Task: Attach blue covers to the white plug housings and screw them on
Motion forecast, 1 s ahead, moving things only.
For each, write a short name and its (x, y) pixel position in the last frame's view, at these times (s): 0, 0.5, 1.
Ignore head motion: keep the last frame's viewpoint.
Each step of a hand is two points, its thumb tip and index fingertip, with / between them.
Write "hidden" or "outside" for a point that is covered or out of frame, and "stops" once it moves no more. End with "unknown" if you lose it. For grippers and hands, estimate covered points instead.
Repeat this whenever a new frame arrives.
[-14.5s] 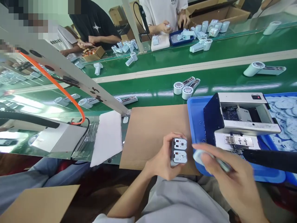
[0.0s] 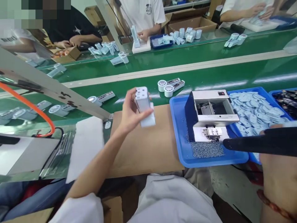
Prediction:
pair of white plug housings: (145, 107) (164, 151) (170, 158)
small light blue covers: hidden (190, 152) (171, 149)
left hand: (153, 110)/(142, 90) (173, 166)/(164, 139) (180, 170)/(161, 144)

